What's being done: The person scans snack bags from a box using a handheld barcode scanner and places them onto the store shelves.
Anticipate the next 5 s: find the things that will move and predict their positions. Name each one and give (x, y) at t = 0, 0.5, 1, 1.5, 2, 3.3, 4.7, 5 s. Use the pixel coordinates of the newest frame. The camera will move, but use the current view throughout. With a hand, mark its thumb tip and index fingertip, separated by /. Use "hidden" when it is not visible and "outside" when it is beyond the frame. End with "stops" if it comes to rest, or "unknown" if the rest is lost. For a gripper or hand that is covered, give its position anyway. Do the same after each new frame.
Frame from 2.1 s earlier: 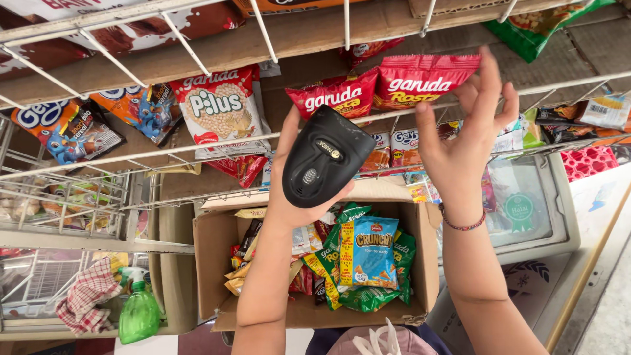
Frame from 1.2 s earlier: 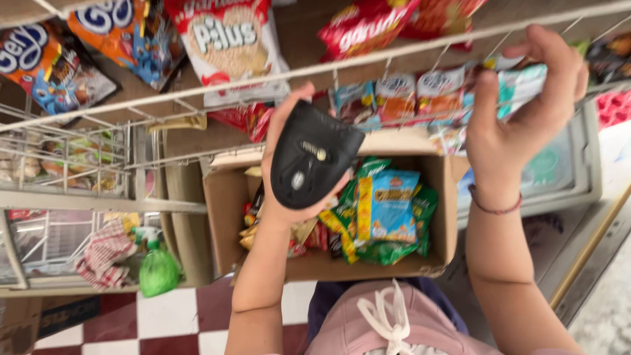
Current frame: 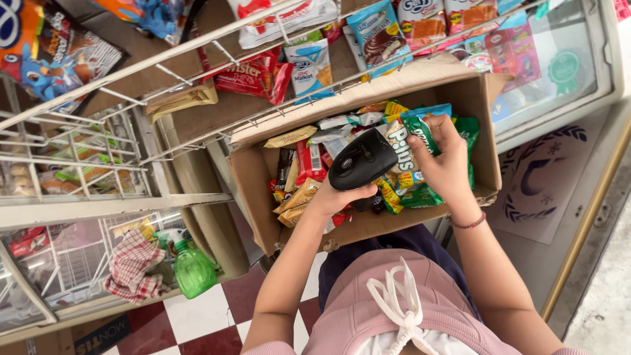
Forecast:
black handheld barcode scanner: (362, 161) (350, 165) (320, 166) (365, 254) (352, 249) (276, 153) (260, 19) (263, 66)
green Garuda Pilus snack bag: (406, 145) (411, 150) (387, 150) (366, 170) (368, 174) (333, 55) outside outside
left hand: (377, 188)/(374, 163) (362, 195)/(356, 165) (342, 189)/(336, 164) (363, 266)/(360, 226) (353, 269)/(344, 242) (302, 180)/(270, 128) (271, 75)/outside (288, 68)/outside
right hand: (408, 138)/(419, 132) (427, 138)/(432, 127) (425, 131)/(419, 125) (370, 173)/(369, 154) (372, 179)/(371, 162) (348, 89)/(355, 50) outside outside

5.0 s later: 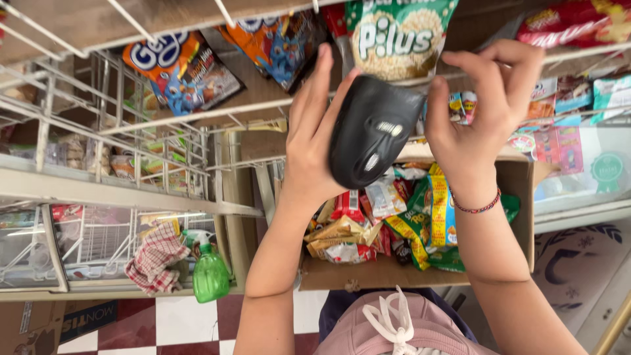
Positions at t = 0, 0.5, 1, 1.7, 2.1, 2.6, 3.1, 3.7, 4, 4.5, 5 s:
black handheld barcode scanner: (373, 130) (344, 225) (322, 234) (325, 290) (361, 341) (357, 335) (359, 345) (345, 317) (333, 283) (327, 260) (353, 164)
red Garuda Pilus snack bag: (349, 253) (349, 253) (352, 274) (379, 284) (365, 273) (380, 266) (381, 259) (343, 261) (341, 236) (358, 231) (415, 90)
left hand: (390, 134)/(352, 68) (361, 242)/(354, 231) (341, 250)/(339, 249) (334, 324)/(343, 297) outside/(356, 326) outside/(355, 336) outside/(363, 337) (352, 343)/(330, 263) (336, 309)/(341, 281) (335, 290)/(335, 245) (363, 196)/(357, 123)
right hand: (439, 81)/(446, 65) (398, 219)/(399, 203) (360, 277)/(361, 263) (397, 251)/(399, 252) (373, 267)/(369, 254) (392, 262)/(393, 242) (396, 255)/(390, 244) (359, 281)/(351, 251) (348, 275)/(341, 246) (365, 239)/(370, 214) (429, 114)/(450, 74)

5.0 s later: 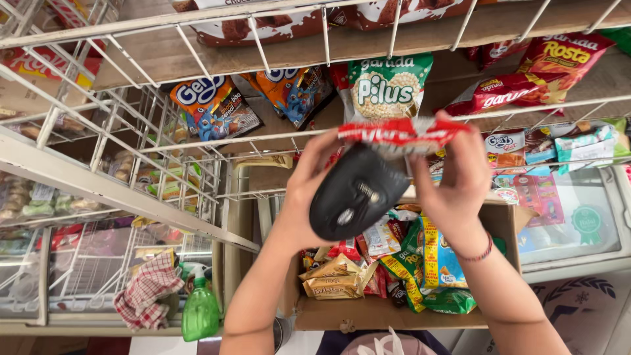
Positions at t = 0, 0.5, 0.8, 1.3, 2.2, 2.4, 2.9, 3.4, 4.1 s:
black handheld barcode scanner: (357, 191) (365, 146) (364, 142) (367, 143) (368, 135) (370, 129) (323, 216) (331, 262) (310, 265)
red Garuda Pilus snack bag: (402, 138) (392, 90) (391, 87) (386, 85) (378, 86) (381, 85) (377, 103) stops
left hand: (365, 218)/(361, 160) (365, 185)/(357, 118) (362, 180)/(351, 114) (363, 178)/(354, 113) (373, 163)/(355, 122) (376, 154)/(359, 122) (346, 239)/(331, 212) (346, 282)/(344, 279) (325, 280)/(323, 269)
right hand: (414, 157)/(426, 128) (410, 117)/(435, 84) (410, 115)/(429, 79) (412, 98)/(425, 74) (407, 102)/(421, 88) (410, 111)/(421, 87) (393, 181)/(415, 165) (380, 289)/(387, 267) (352, 306)/(359, 278)

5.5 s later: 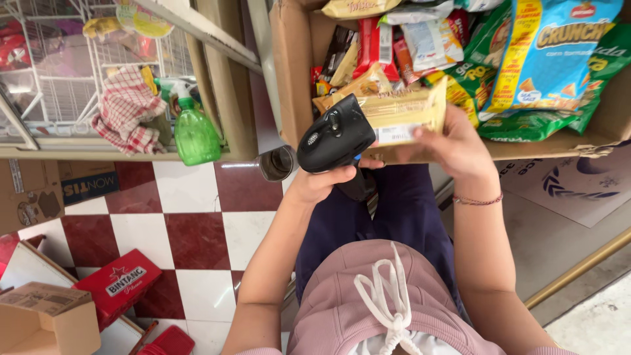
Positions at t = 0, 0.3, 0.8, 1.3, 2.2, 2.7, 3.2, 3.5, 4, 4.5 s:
black handheld barcode scanner: (335, 136) (378, 122) (413, 86) (396, 38) outside outside outside (271, 3) (364, 35) (354, 31)
gold Twister Thins wafer pack: (402, 114) (464, 67) (491, 14) outside outside outside outside outside stops
gold Twister Thins wafer pack: (359, 7) (359, 7) (359, 7) (359, 7) (359, 7) (359, 7) (361, 11) (362, 14) (364, 19) (392, 23)
left hand: (355, 173)/(359, 127) (392, 149)/(374, 122) (432, 110)/(422, 89) (438, 63)/(422, 27) outside outside outside (285, 26)/outside (376, 61)/(368, 42) (366, 53)/(353, 31)
right hand: (418, 123)/(420, 87) (461, 101)/(455, 78) (479, 67)/(479, 47) (470, 35)/outside outside outside outside outside (393, 20)/outside (401, 4)/outside

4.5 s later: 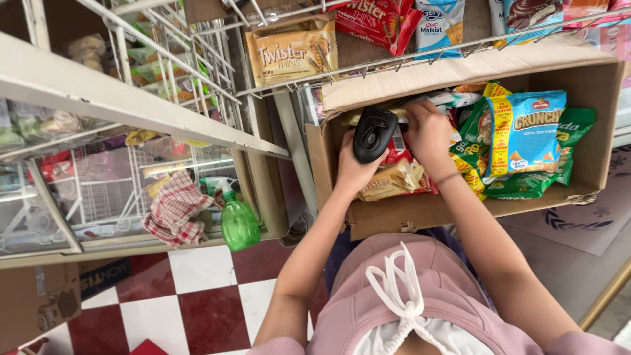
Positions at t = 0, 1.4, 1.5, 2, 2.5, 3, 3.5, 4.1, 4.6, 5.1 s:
black handheld barcode scanner: (374, 134) (434, 170) (438, 171) (409, 166) (370, 170) (369, 189) (310, 165) (264, 116) (250, 93) (252, 102)
gold Twister Thins wafer pack: (396, 115) (426, 126) (425, 128) (423, 138) (396, 157) (386, 157) (348, 120) (295, 59) (270, 46) (264, 49)
left hand: (386, 151)/(373, 134) (449, 192)/(436, 170) (454, 190)/(440, 170) (437, 186)/(416, 159) (395, 187)/(390, 171) (397, 205)/(385, 183) (341, 170)/(307, 151) (295, 121)/(250, 91) (277, 103)/(219, 71) (274, 108)/(253, 88)
right hand: (411, 114)/(406, 108) (446, 145)/(446, 129) (446, 147)/(445, 130) (439, 159)/(443, 138) (434, 188)/(428, 181) (413, 179)/(408, 161) (378, 137)/(379, 118) (322, 64)/(331, 44) (301, 43)/(310, 13) (306, 37)/(298, 7)

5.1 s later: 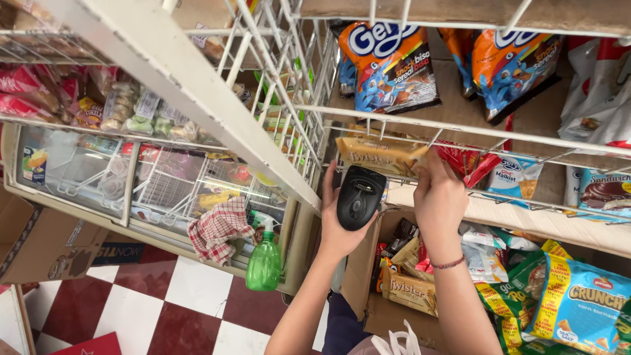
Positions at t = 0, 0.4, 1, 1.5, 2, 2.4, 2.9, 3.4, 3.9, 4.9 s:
black handheld barcode scanner: (360, 197) (363, 210) (400, 259) (425, 266) (429, 273) (428, 320) (464, 327) (504, 344) (457, 305) (417, 210)
red Twister wafer pack: (441, 261) (441, 261) (441, 261) (441, 261) (452, 261) (479, 325) (525, 298) (532, 295) (512, 286) (537, 184)
left hand: (376, 209)/(368, 188) (379, 226)/(369, 206) (421, 284)/(411, 271) (439, 287)/(432, 272) (439, 299)/(433, 279) outside/(434, 305) outside/(468, 329) outside/(503, 330) (484, 347)/(471, 307) (443, 231)/(429, 214)
right hand: (425, 169)/(429, 147) (421, 169)/(426, 161) (452, 231)/(455, 217) (464, 288)/(469, 270) (463, 286)/(468, 266) (499, 294)/(481, 270) (539, 311)/(537, 297) (527, 314)/(536, 303) (508, 336)/(527, 310) (558, 207)/(567, 217)

